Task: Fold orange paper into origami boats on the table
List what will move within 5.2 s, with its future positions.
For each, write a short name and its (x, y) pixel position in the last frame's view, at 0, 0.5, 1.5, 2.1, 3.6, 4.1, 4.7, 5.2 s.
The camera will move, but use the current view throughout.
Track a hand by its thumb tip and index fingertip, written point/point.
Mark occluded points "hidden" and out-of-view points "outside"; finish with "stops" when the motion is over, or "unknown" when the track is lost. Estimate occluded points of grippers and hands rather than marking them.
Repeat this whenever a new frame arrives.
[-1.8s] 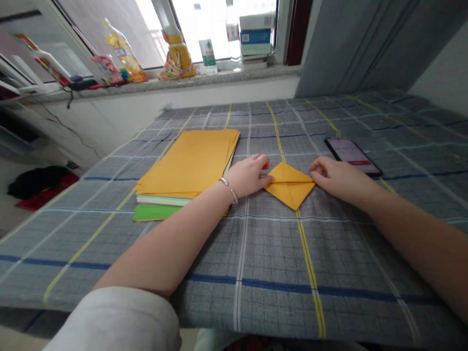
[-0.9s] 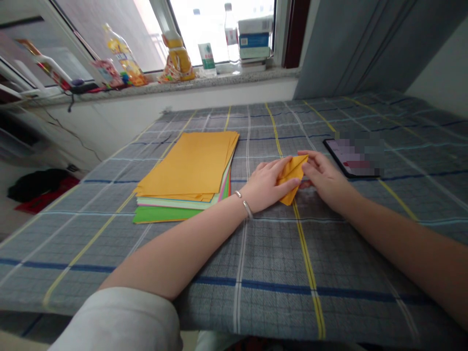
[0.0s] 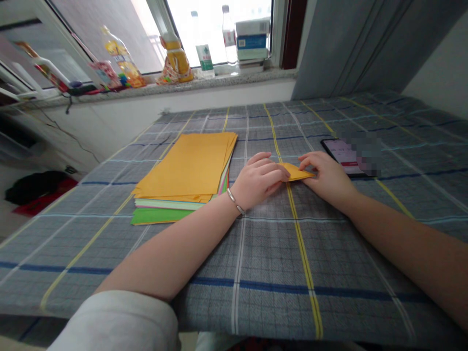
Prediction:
folded orange origami paper: (294, 173) (286, 167) (285, 185) (283, 189) (283, 180) stops
left hand: (283, 178)/(286, 182) (259, 165)/(262, 170) (261, 180)/(265, 177) (268, 202)/(276, 188) (267, 182)/(260, 187) (272, 179)/(265, 182) (276, 180)/(276, 175) (277, 181)/(278, 173)
right hand: (302, 176)/(300, 172) (304, 172)/(297, 165) (300, 179)/(299, 178) (298, 191)/(289, 189) (294, 183)/(308, 189) (292, 181)/(294, 180) (291, 182)/(286, 176) (291, 182)/(287, 176)

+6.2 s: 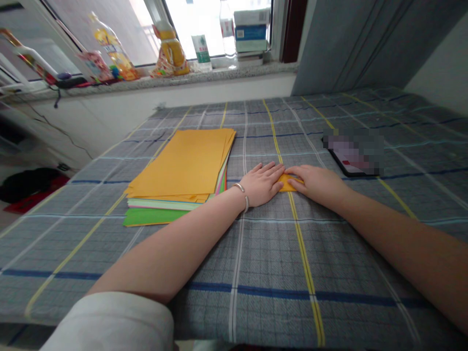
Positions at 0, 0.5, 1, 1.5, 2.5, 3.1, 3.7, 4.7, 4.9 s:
folded orange origami paper: (286, 183) (290, 183) (288, 181) (288, 183) (291, 183) (277, 181) (275, 182) (287, 177) (287, 171)
left hand: (284, 183)/(285, 168) (285, 183)/(284, 168) (285, 186)/(285, 169) (287, 189)/(284, 169) (286, 188)/(284, 169) (274, 190)/(277, 164) (255, 192)/(267, 169) (284, 177)/(282, 176) (279, 173)/(276, 176)
right hand: (289, 180)/(286, 173) (298, 179)/(291, 175) (285, 188)/(291, 178) (295, 191)/(298, 181) (313, 177)/(303, 178) (287, 187)/(278, 186) (288, 186)/(279, 187) (294, 175)/(290, 177) (298, 172)/(294, 173)

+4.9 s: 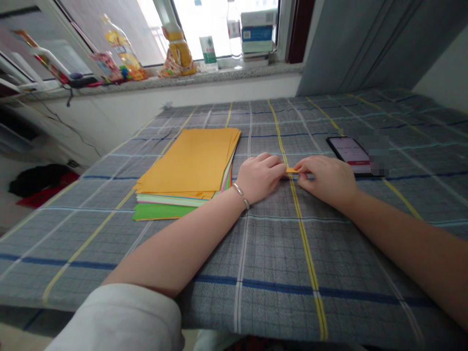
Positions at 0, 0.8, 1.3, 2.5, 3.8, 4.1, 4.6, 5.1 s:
folded orange origami paper: (291, 171) (289, 169) (288, 171) (289, 172) (288, 178) (288, 176) (291, 180) (283, 169)
left hand: (283, 173)/(280, 175) (276, 170)/(274, 172) (285, 178)/(284, 179) (275, 170)/(271, 174) (280, 187)/(276, 178) (282, 184)/(274, 183) (285, 185)/(285, 173) (288, 178)/(276, 147)
right hand: (302, 172)/(298, 173) (304, 173)/(302, 172) (295, 177)/(292, 178) (304, 175)/(304, 181) (294, 189)/(299, 187) (292, 182)/(293, 183) (287, 187)/(284, 177) (288, 179)/(286, 169)

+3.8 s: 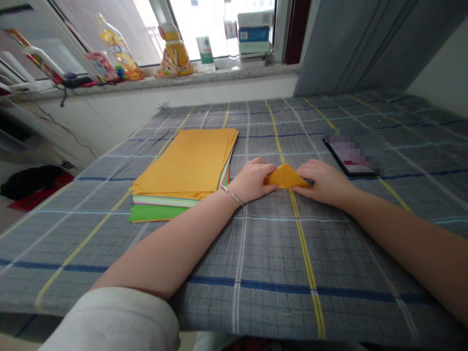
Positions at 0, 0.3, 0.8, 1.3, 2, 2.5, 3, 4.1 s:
folded orange origami paper: (286, 177) (286, 176) (289, 180) (281, 169) (284, 167) (285, 169) (287, 169) (287, 189)
left hand: (278, 187)/(274, 178) (280, 184)/(272, 183) (283, 185)/(282, 173) (286, 178)/(274, 147) (289, 173)/(283, 149) (290, 171)/(288, 150) (287, 169)/(290, 149) (269, 188)/(286, 179)
right hand: (292, 189)/(297, 187) (289, 182)/(291, 183) (285, 187)/(282, 177) (286, 179)/(284, 169) (283, 181)/(282, 151) (282, 179)/(284, 148) (285, 175)/(286, 148) (298, 186)/(279, 176)

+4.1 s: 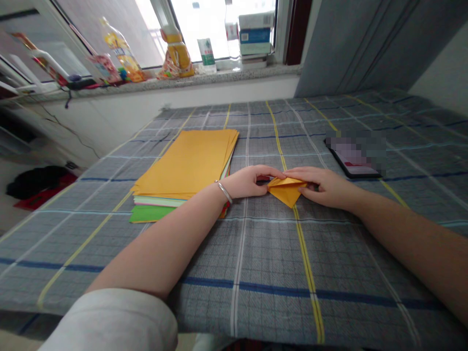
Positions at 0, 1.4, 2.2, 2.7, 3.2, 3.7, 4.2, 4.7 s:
left hand: (269, 189)/(286, 180) (284, 185)/(281, 175) (282, 193)/(284, 176) (285, 200)/(285, 178) (285, 199)/(285, 178) (286, 201)/(283, 178) (287, 170)/(283, 178) (289, 171)/(278, 182)
right hand: (299, 188)/(280, 177) (288, 188)/(278, 178) (282, 198)/(279, 177) (283, 210)/(282, 184) (308, 204)/(301, 200) (290, 180)/(294, 182) (282, 175)/(292, 181) (284, 173)/(294, 179)

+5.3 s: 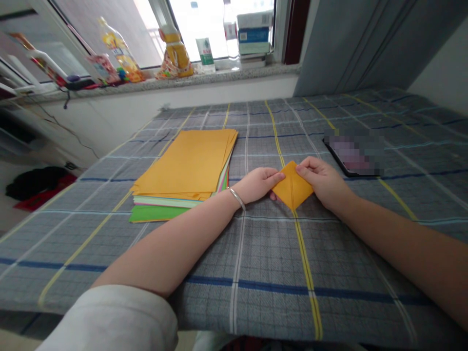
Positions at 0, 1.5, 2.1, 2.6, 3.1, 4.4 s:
folded orange origami paper: (292, 186) (287, 161) (288, 166) (286, 170) (287, 168) (285, 161)
left hand: (289, 175)/(282, 188) (286, 175)/(283, 178) (287, 173)/(284, 172) (284, 173)/(286, 169) (290, 176)/(287, 174) (254, 147)/(253, 150)
right hand: (289, 166)/(300, 174) (283, 182)/(287, 183) (281, 186)/(281, 179) (296, 170)/(294, 174) (292, 172)/(291, 176) (310, 151)/(319, 153)

